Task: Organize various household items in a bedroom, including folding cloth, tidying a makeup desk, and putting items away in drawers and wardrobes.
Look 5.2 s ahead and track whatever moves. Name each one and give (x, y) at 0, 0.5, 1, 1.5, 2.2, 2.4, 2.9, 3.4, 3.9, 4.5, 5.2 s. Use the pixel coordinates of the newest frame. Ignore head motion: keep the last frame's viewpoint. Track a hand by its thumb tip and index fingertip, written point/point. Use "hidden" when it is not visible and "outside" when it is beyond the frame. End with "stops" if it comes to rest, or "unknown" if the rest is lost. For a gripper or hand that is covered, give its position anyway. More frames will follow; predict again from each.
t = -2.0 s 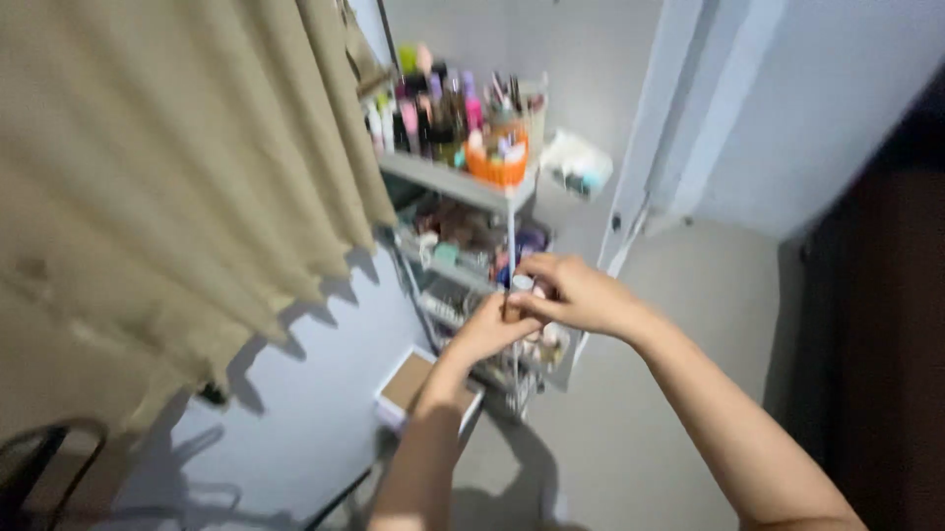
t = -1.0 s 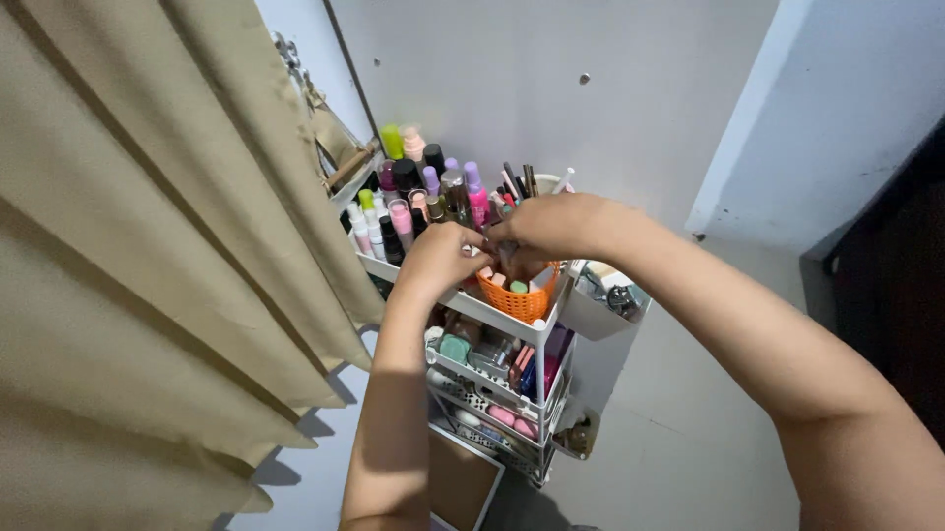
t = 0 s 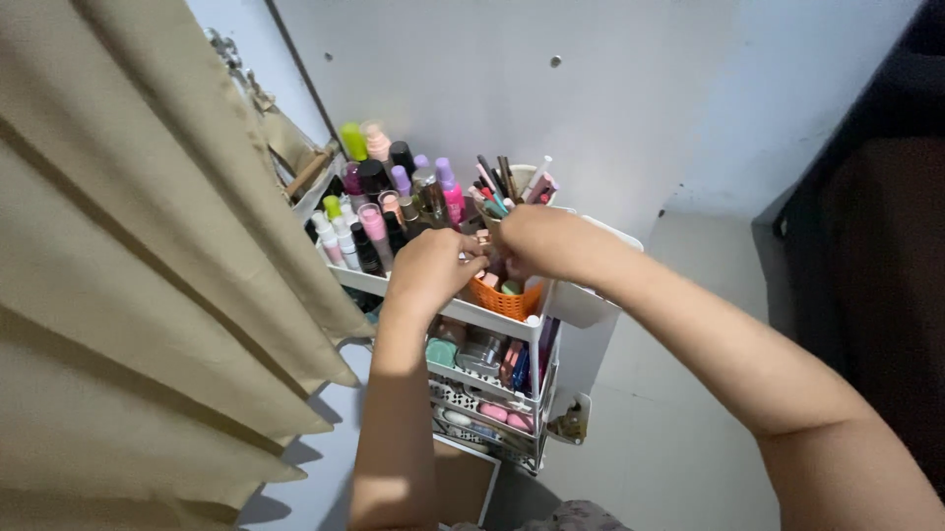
white paper scrap: (465, 257) (566, 329) (688, 416) outside outside outside hidden hidden hidden hidden hidden
left hand: (486, 265)/(481, 255) (509, 235)/(511, 241) (768, 399)/(785, 397) outside unknown
right hand: (521, 270)/(515, 258) (540, 271)/(544, 223) (909, 463)/(864, 401) outside unknown

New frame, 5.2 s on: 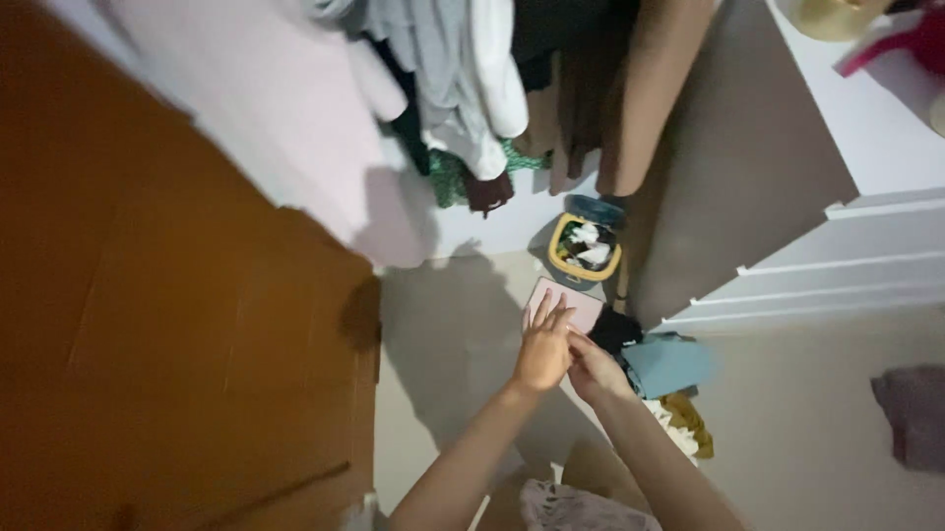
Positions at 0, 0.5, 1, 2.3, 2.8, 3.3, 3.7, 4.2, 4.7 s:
left hand: (567, 344)/(572, 309) (600, 261)/(590, 231) (512, 237)/(521, 240) (504, 209)/(524, 227) (515, 244)/(541, 262) (578, 296)/(600, 316) (747, 441)/(778, 473) outside outside
right hand: (568, 333)/(557, 320) (587, 278)/(569, 278) (589, 237)/(595, 239) (622, 244)/(613, 243) (661, 346)/(652, 323) (704, 466)/(708, 440) outside outside outside

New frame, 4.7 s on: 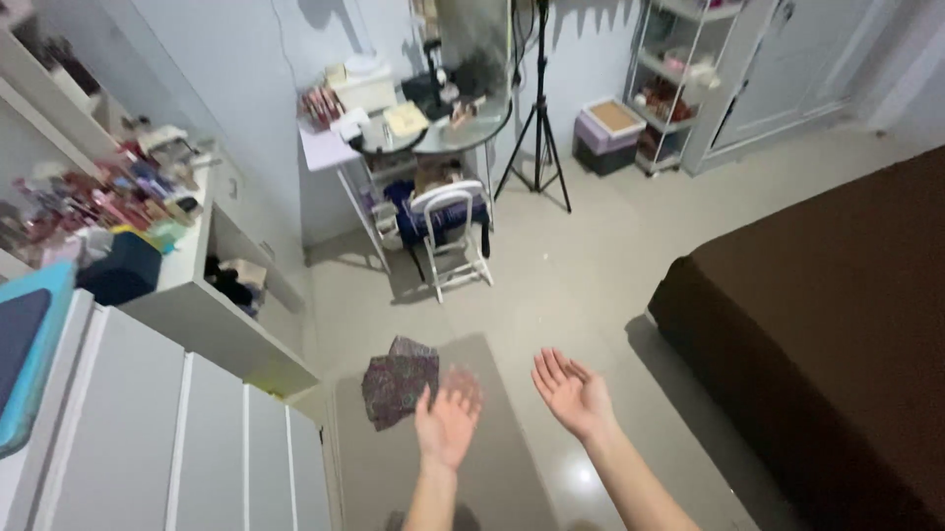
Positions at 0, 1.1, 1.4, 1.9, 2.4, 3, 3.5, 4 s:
large pink powder brush: (462, 115) (462, 115) (462, 115) (462, 115) (466, 115) (453, 123) (436, 117) (435, 117)
left hand: (427, 386)/(456, 367) (395, 169)/(410, 164) (387, 136)/(403, 133) (410, 119)/(423, 120) (443, 120)/(454, 126) (453, 112)/(457, 120) (439, 105)/(442, 115) (437, 105)/(438, 113)
right hand: (570, 366)/(555, 356) (477, 149)/(468, 143) (473, 129)/(468, 126) (471, 128)/(464, 130) (463, 111)/(475, 123) (454, 127)/(455, 132) (473, 105)/(468, 100) (471, 98)/(468, 94)

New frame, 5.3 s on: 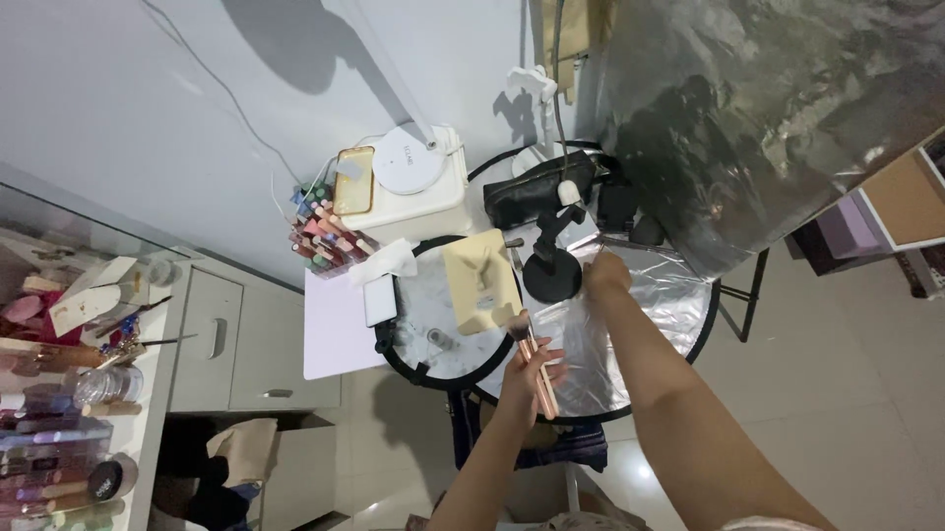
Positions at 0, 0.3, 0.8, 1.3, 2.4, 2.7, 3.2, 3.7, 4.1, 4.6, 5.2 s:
large pink powder brush: (534, 369) (536, 368) (552, 370) (548, 364) (514, 383) (486, 417) (447, 407) (411, 415) (357, 418) (350, 419) (512, 457)
slim cream makeup brush: (542, 367) (544, 367) (559, 364) (553, 362) (530, 375) (508, 402) hidden hidden hidden hidden hidden
thin pink makeup brush: (598, 251) (594, 267) (575, 342) (557, 366) (532, 382) hidden hidden hidden hidden hidden hidden
thin dark makeup brush: (635, 246) (635, 246) (635, 246) (635, 246) (569, 349) (517, 392) (464, 400) (442, 419) (389, 415) (379, 420) (524, 459)
small clear bottle: (440, 339) (440, 339) (440, 339) (440, 339) (440, 339) (440, 339) (440, 339) (440, 339) (440, 339) (433, 336) (631, 447)
left hand: (544, 348)/(548, 341) (547, 349)/(553, 342) (557, 349)/(566, 341) (557, 352)/(559, 349) (535, 363)/(551, 348) (504, 379)/(525, 383) (482, 394)/(498, 397) (443, 388)/(450, 400) (379, 382)/(391, 392) (367, 383)/(381, 391) (535, 419)/(541, 426)
right hand: (584, 265)/(597, 264) (588, 271)/(602, 275) (580, 343)/(576, 348) (602, 305)/(608, 307) (566, 362)/(570, 352) (512, 405)/(519, 393) (443, 439)/(456, 428) (478, 408)/(481, 404) (422, 342)/(415, 311) (434, 339)/(439, 323) (628, 456)/(655, 434)

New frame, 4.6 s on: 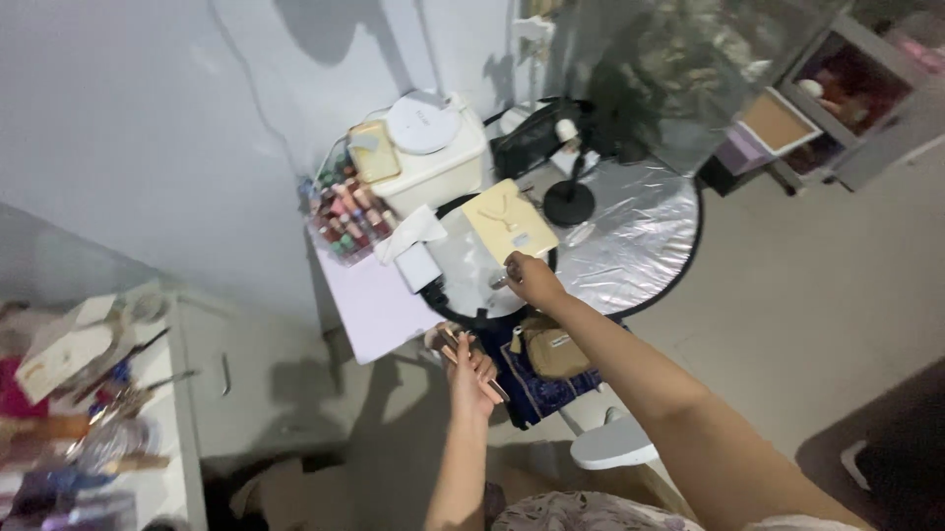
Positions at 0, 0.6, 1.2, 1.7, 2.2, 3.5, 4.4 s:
large pink powder brush: (467, 364) (625, 333) (908, 350) outside outside outside outside
thin dark makeup brush: (480, 369) (637, 349) (932, 375) outside outside hidden hidden
small clear bottle: (503, 280) (744, 271) outside outside outside outside outside
left hand: (462, 335)/(473, 341) (633, 307)/(636, 314) (929, 324)/(926, 336) outside outside outside outside
right hand: (506, 281)/(506, 266) (747, 275)/(760, 251) outside outside outside outside outside

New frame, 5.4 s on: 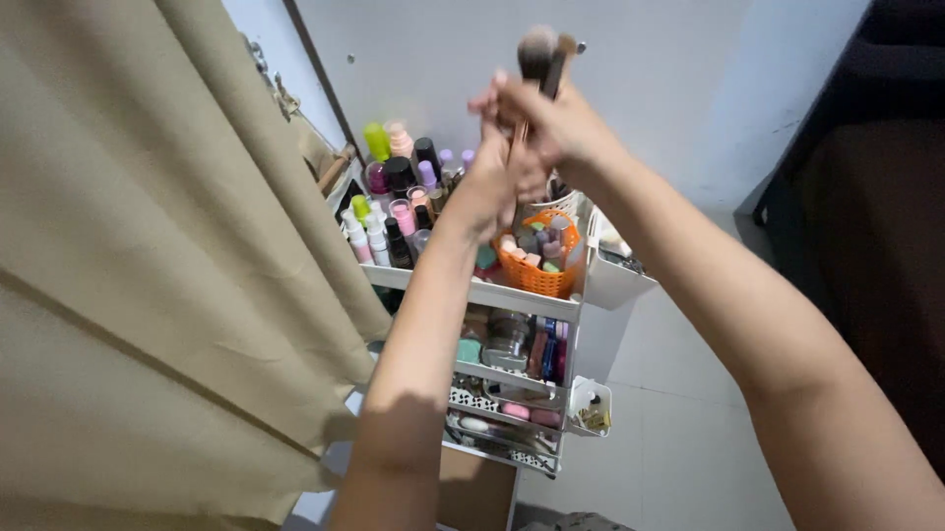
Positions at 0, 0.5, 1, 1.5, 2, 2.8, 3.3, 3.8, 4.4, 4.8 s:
large pink powder brush: (529, 103) (605, 54) (540, 123) (556, 154) (552, 159) (543, 169) (543, 169) hidden hidden hidden
thin dark makeup brush: (549, 89) (604, 76) (553, 128) hidden hidden hidden hidden hidden hidden hidden
left hand: (524, 147)/(546, 111) (501, 109)/(488, 102) (538, 182)/(518, 171) (549, 167)/(534, 158) (545, 183)/(529, 174) (540, 191)/(502, 145) (551, 268)/(602, 211) outside outside outside
right hand: (498, 81)/(480, 105) outside/(606, 42) (515, 111)/(533, 130) (539, 130)/(546, 119) (549, 159)/(545, 151) (554, 210)/(552, 150) (789, 265)/(727, 225) outside outside unknown

